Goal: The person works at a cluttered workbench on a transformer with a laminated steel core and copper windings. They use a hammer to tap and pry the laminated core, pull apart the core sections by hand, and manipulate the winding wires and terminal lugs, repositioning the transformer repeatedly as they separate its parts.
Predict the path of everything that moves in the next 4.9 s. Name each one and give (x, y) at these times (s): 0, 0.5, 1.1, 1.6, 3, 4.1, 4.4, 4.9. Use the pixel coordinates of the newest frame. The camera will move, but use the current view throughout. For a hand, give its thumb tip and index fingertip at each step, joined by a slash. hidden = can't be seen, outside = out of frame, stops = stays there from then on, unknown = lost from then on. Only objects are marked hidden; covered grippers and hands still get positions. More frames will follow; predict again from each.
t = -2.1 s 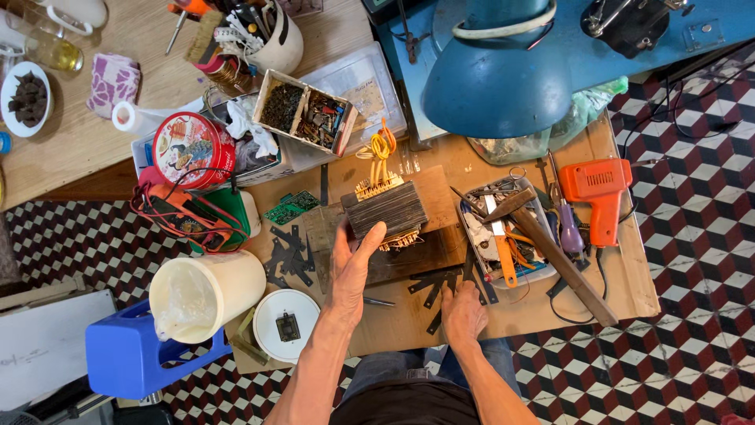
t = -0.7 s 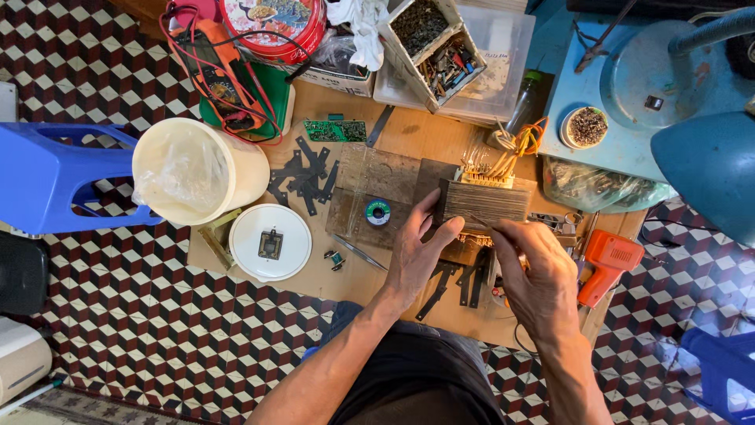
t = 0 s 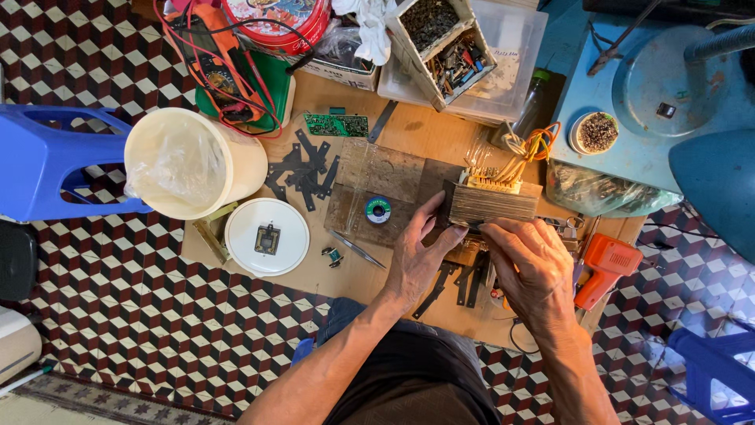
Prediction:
thin steel lamination strip: (475, 227) (475, 229) (473, 226) (491, 230) hidden hidden hidden hidden
thin steel lamination strip: hidden hidden hidden hidden hidden (498, 235) (485, 234) (482, 233)
left hand: (461, 231)/(446, 194) (461, 231)/(446, 194) (458, 230)/(444, 196) (463, 221)/(446, 193) (454, 212)/(443, 178) (459, 227)/(435, 184) (461, 230)/(438, 187) (464, 234)/(440, 191)
right hand: (488, 242)/(489, 227) (492, 243)/(487, 226) (490, 239)/(482, 220) (526, 228)/(528, 211) (440, 289)/(445, 291) (516, 246)/(522, 234) (500, 245)/(501, 230) (497, 239)/(496, 225)

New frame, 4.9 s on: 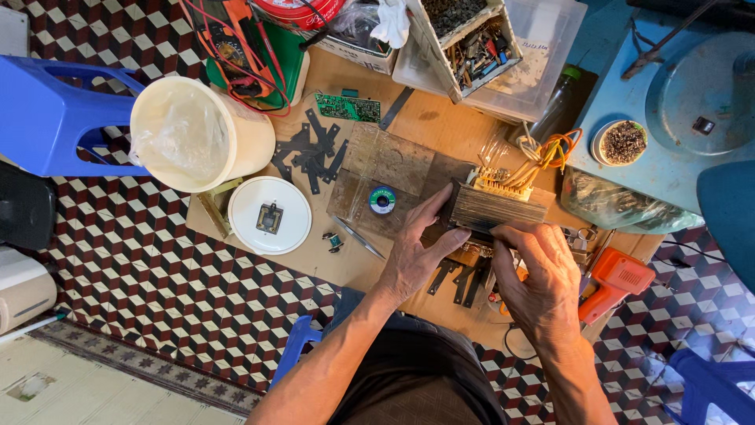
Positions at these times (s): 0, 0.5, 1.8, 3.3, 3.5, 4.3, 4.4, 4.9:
left hand: (466, 236)/(448, 188) (468, 237)/(448, 188) (447, 227)/(450, 191) (454, 229)/(456, 191) (455, 226)/(457, 191) (463, 235)/(455, 188) (470, 232)/(455, 189) (473, 221)/(452, 184)
right hand: (500, 245)/(500, 231) (503, 247)/(501, 230) (506, 263)/(496, 236) (517, 248)/(517, 233) (517, 249)/(514, 235) (501, 241)/(497, 226) (506, 243)/(510, 221) (530, 231)/(536, 205)

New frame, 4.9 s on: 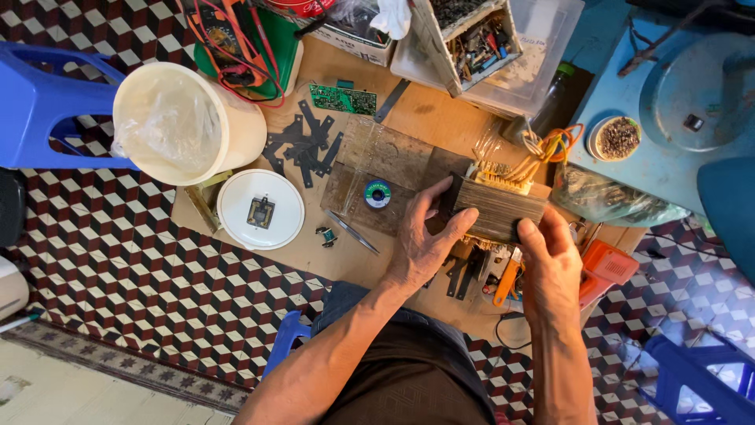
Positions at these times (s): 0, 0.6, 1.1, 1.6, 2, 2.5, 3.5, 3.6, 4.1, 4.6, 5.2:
thin steel lamination strip: hidden hidden (441, 273) (559, 260) (532, 230) (488, 234) stops
left hand: (471, 217)/(448, 180) (461, 212)/(447, 174) (457, 216)/(442, 176) (457, 220)/(442, 180) (457, 228)/(441, 181) (461, 229)/(444, 181) (463, 234)/(446, 183) stops
right hand: (526, 226)/(530, 201) (433, 269)/(444, 277) (432, 273)/(445, 273) (559, 286)/(560, 269) (548, 248)/(550, 233) (503, 243)/(506, 231) (508, 246)/(509, 230) stops

